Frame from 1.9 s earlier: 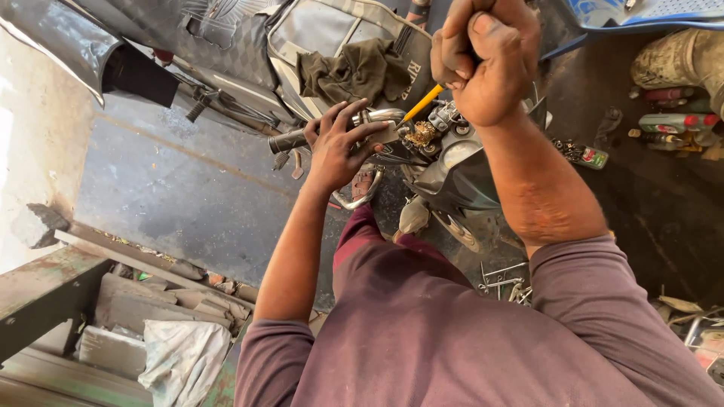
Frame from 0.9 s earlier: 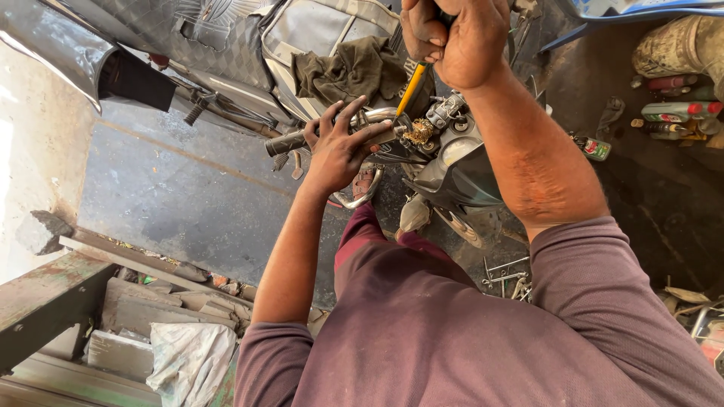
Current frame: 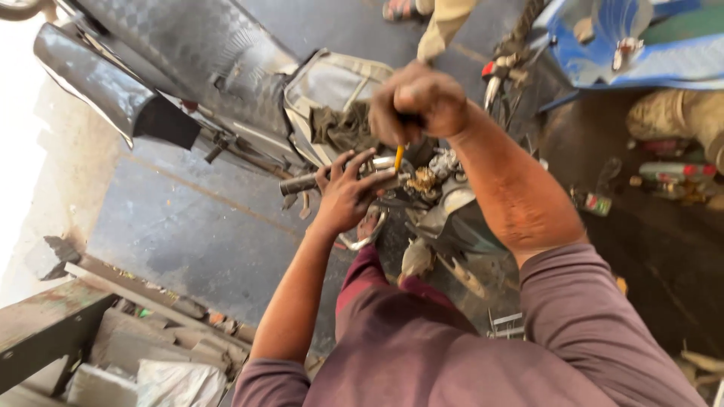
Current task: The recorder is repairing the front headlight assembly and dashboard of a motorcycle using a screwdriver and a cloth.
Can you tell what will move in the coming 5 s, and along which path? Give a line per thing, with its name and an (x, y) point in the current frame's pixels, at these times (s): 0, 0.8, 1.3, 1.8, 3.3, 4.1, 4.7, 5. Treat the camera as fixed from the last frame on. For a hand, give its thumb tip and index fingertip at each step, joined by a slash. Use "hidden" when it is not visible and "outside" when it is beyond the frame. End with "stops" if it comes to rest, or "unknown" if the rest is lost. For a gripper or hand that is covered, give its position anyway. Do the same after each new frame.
yellow screwdriver with green handle: (400, 150) (405, 158) (413, 148) (401, 157) (401, 153) (400, 175) (389, 173) (373, 171)
black motorcycle: (334, 102) (349, 105) (345, 102) (346, 105) (348, 104) (344, 111) (342, 110) (332, 105)
left hand: (382, 191)/(392, 173) (382, 193)/(383, 165) (381, 193)/(376, 155) (381, 196)/(352, 147) (386, 196)/(354, 152) (399, 206)/(391, 169) (391, 194)/(388, 174) (381, 194)/(367, 162)
right hand: (408, 84)/(402, 127) (442, 113)/(425, 98) (451, 85)/(415, 93) (399, 122)/(376, 142) (438, 132)/(449, 163) (448, 115)/(446, 148) (435, 110)/(437, 144) (381, 127)/(413, 144)

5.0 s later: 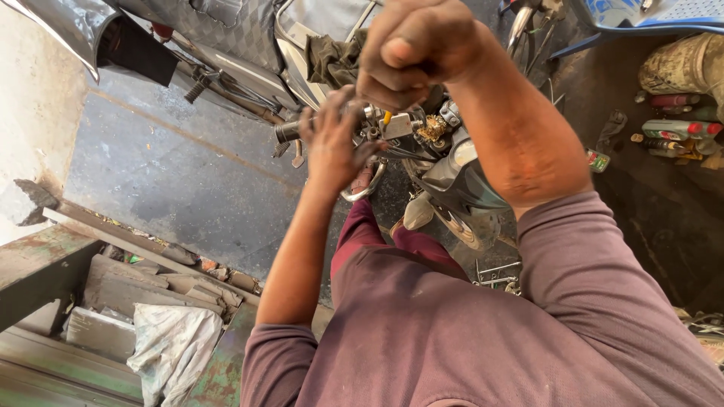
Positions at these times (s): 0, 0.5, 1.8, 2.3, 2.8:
yellow screwdriver with green handle: (388, 115) (395, 109) hidden hidden (581, 339)
dark olive cloth: (335, 60) (335, 60) (335, 60) (351, 40) hidden
left hand: (385, 144)/(371, 107) (367, 139)/(352, 94) (359, 61)/(341, 20) (312, 48)/(299, 27) unknown
right hand: (404, 57)/(438, 83) (443, 27)/(423, 77) (572, 36)/(538, 75) unknown

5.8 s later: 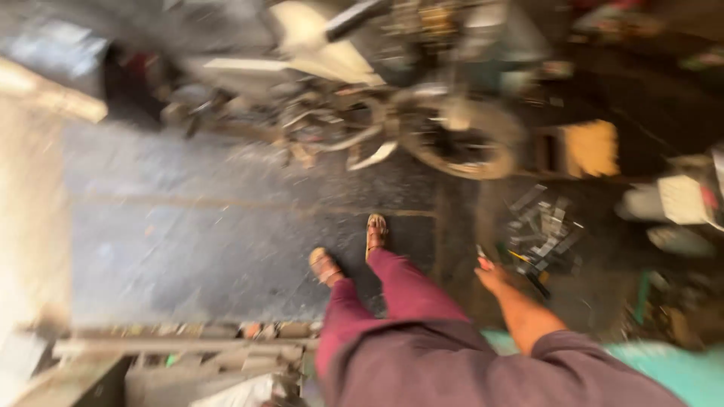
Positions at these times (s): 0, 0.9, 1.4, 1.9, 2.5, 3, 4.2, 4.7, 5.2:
dark olive cloth: hidden (314, 311) (472, 213) (365, 197) (304, 128) (181, 27) hidden hidden hidden
red-handled pliers: (484, 261) (517, 247) (516, 217) stops
black motorcycle: (305, 40) (305, 40) (305, 40) (305, 40) (305, 40) (305, 40) hidden outside outside
right hand: (474, 266)/(488, 258) (565, 262)/(589, 262) (541, 231)/(569, 193) (383, 211)/(357, 196) (312, 98)/(311, 65) outside unknown

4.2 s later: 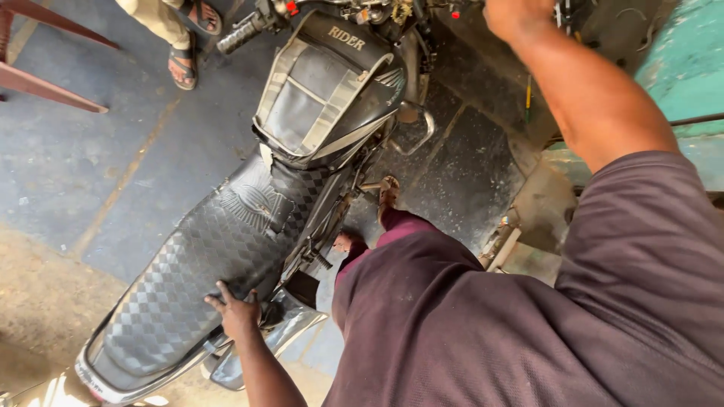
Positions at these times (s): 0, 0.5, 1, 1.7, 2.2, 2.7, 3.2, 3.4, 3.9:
dark olive cloth: hidden hidden hidden (335, 85) (339, 95) (343, 105) stops
black motorcycle: hidden (319, 104) (317, 99) (323, 107) (313, 99) (344, 102) stops
left hand: (255, 291)/(217, 281) (257, 285)/(216, 283) (252, 256)/(229, 256) (346, 69)/(323, 59) outside outside outside outside outside

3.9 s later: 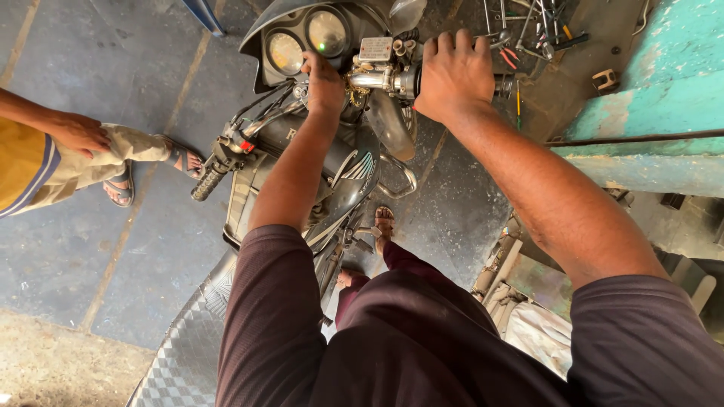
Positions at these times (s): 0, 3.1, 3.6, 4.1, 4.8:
dark olive cloth: (312, 194) (312, 194) (312, 200) (368, 313) (469, 303)
black motorcycle: (315, 194) (285, 202) (284, 201) (299, 209) (299, 209)
left hand: (326, 78)/(313, 70) (227, 182)/(217, 154) (314, 226)/(299, 215) (396, 350)/(376, 337) (524, 351)/(504, 317)
right hand: (436, 88)/(443, 50) (430, 90)/(445, 62) (427, 78)/(418, 20) (437, 247)/(430, 226) (556, 355)/(505, 332)

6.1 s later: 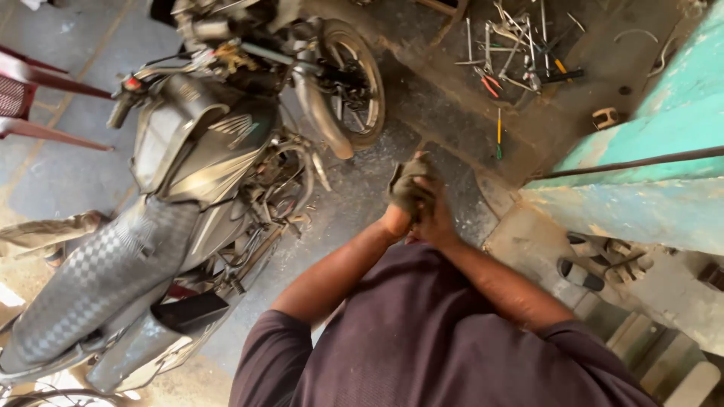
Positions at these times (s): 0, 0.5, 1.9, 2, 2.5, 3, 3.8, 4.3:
dark olive cloth: (412, 187) (404, 123) outside outside outside (260, 5) (231, 55) (116, 11)
left hand: (420, 185)/(425, 162) (377, 71)/(419, 38) outside outside outside outside (191, 19)/(190, 38) outside
right hand: (420, 202)/(415, 180) (414, 120)/(405, 100) outside outside outside outside outside outside

